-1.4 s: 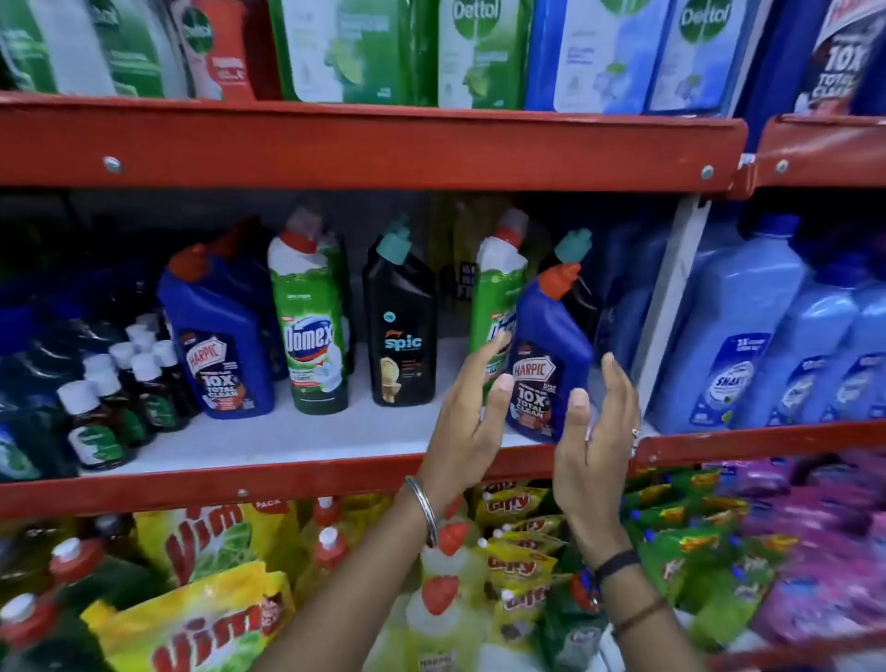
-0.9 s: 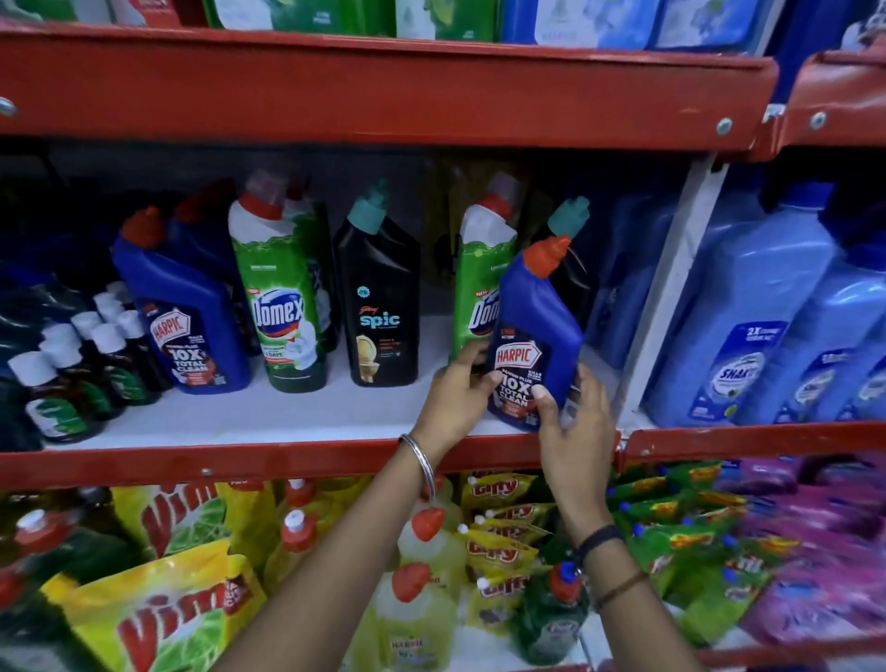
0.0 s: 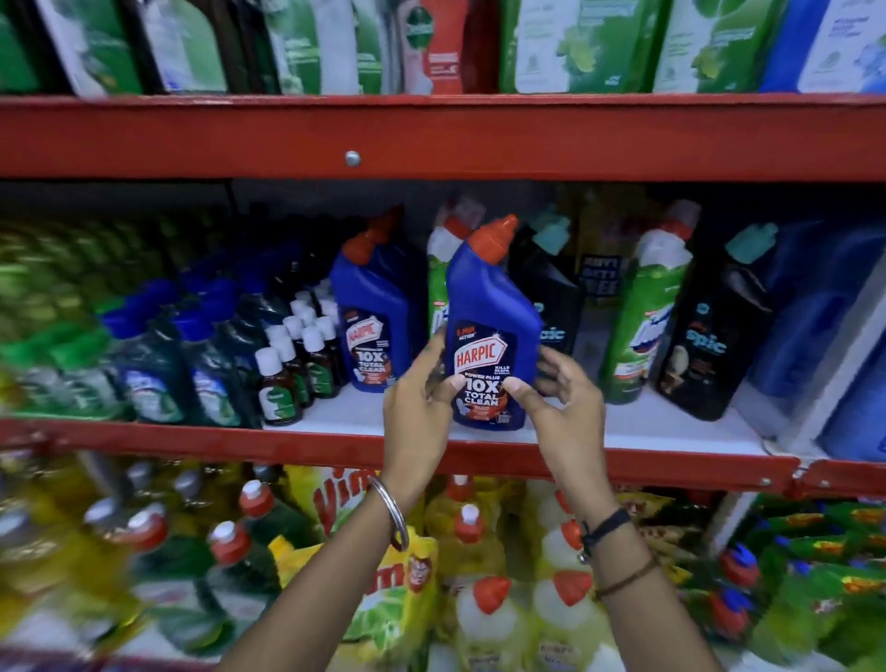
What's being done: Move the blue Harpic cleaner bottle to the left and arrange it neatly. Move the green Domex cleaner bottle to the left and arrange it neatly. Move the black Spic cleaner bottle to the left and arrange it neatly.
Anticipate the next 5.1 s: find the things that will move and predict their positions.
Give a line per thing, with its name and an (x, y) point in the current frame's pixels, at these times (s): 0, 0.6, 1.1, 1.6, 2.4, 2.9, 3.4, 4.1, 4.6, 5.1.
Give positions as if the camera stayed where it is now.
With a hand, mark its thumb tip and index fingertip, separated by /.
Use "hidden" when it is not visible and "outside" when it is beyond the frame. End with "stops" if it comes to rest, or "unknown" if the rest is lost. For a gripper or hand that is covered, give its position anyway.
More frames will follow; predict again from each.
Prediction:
blue Harpic cleaner bottle: (490, 333) (363, 343) stops
green Domex cleaner bottle: (647, 308) (647, 308) (647, 308) (647, 308) (645, 313) (599, 316) (472, 318) (452, 328) stops
left hand: (454, 378)/(441, 323) (332, 386)/(321, 330) (349, 379)/(322, 337) (585, 373)/(594, 351) (619, 378)/(612, 328) (561, 380)/(556, 334) (448, 378)/(435, 329) (435, 386)/(413, 334) (614, 372)/(608, 332) (665, 358)/(643, 318)
right hand: (509, 378)/(528, 346) (378, 380)/(397, 352) (392, 384)/(406, 357) (645, 367)/(648, 348) (648, 373)/(656, 346) (589, 380)/(615, 352) (474, 379)/(494, 344) (455, 384)/(478, 352) (656, 379)/(671, 363) (705, 378)/(749, 357)

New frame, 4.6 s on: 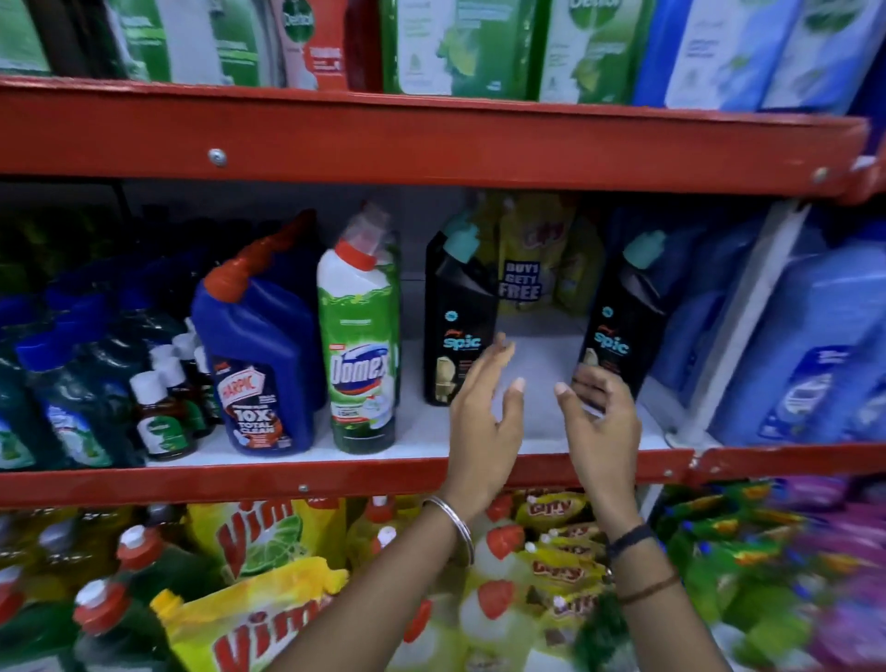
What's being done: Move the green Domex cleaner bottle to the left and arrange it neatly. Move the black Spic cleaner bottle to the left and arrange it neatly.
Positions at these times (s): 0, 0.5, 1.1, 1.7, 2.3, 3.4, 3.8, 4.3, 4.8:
black Spic cleaner bottle: (620, 330) (621, 330) (589, 331) (471, 345) stops
left hand: (521, 380)/(515, 339) (576, 361)/(557, 322) (548, 377)/(550, 318) (448, 390)/(428, 341) (446, 399)/(428, 341) (330, 396)/(312, 360) (323, 389)/(323, 348) (172, 428)/(199, 376) (146, 386)/(186, 344)
right hand: (563, 383)/(577, 366) (612, 379)/(649, 356) (585, 378)/(606, 350) (482, 394)/(503, 361) (529, 371)/(499, 359) (403, 396)/(402, 366) (398, 387)/(374, 367) (310, 438)/(314, 395) (300, 378)/(309, 369)

